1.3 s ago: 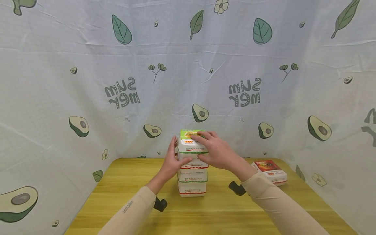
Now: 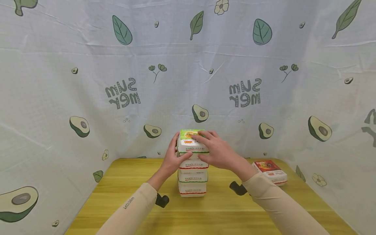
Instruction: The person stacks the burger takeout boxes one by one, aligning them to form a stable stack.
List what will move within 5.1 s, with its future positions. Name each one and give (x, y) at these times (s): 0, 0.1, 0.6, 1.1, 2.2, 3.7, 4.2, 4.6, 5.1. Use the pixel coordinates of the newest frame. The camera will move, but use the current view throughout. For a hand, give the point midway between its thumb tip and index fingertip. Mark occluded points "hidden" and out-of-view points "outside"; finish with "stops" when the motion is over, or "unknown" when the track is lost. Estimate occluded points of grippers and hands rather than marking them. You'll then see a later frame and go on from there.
right hand: (202, 147) (202, 147) (214, 146) (230, 149) (253, 158) (271, 173) (274, 176) stops

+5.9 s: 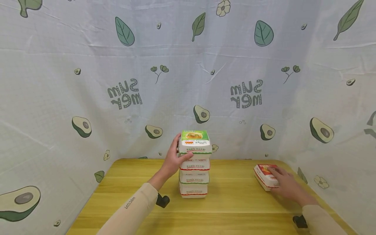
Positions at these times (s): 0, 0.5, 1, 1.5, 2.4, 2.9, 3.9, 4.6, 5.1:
red-topped burger takeout box: (269, 177) (269, 176) (267, 174) (262, 170) (251, 159) (245, 155) (236, 145) (230, 136) (226, 129)
right hand: (277, 181) (278, 180) (275, 177) (270, 172) (260, 162) (254, 158) (245, 148) (239, 139) (235, 132)

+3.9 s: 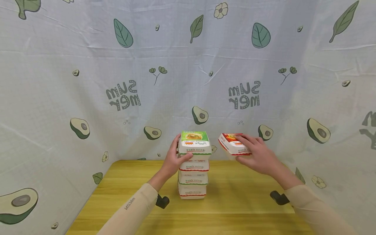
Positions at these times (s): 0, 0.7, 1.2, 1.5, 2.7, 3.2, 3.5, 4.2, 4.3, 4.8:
red-topped burger takeout box: (234, 145) (228, 136) (225, 130) (222, 127) (206, 125) (202, 127) (200, 127) (198, 128) stops
right hand: (244, 148) (238, 139) (233, 133) (230, 130) (214, 127) (208, 128) (207, 128) (206, 123) stops

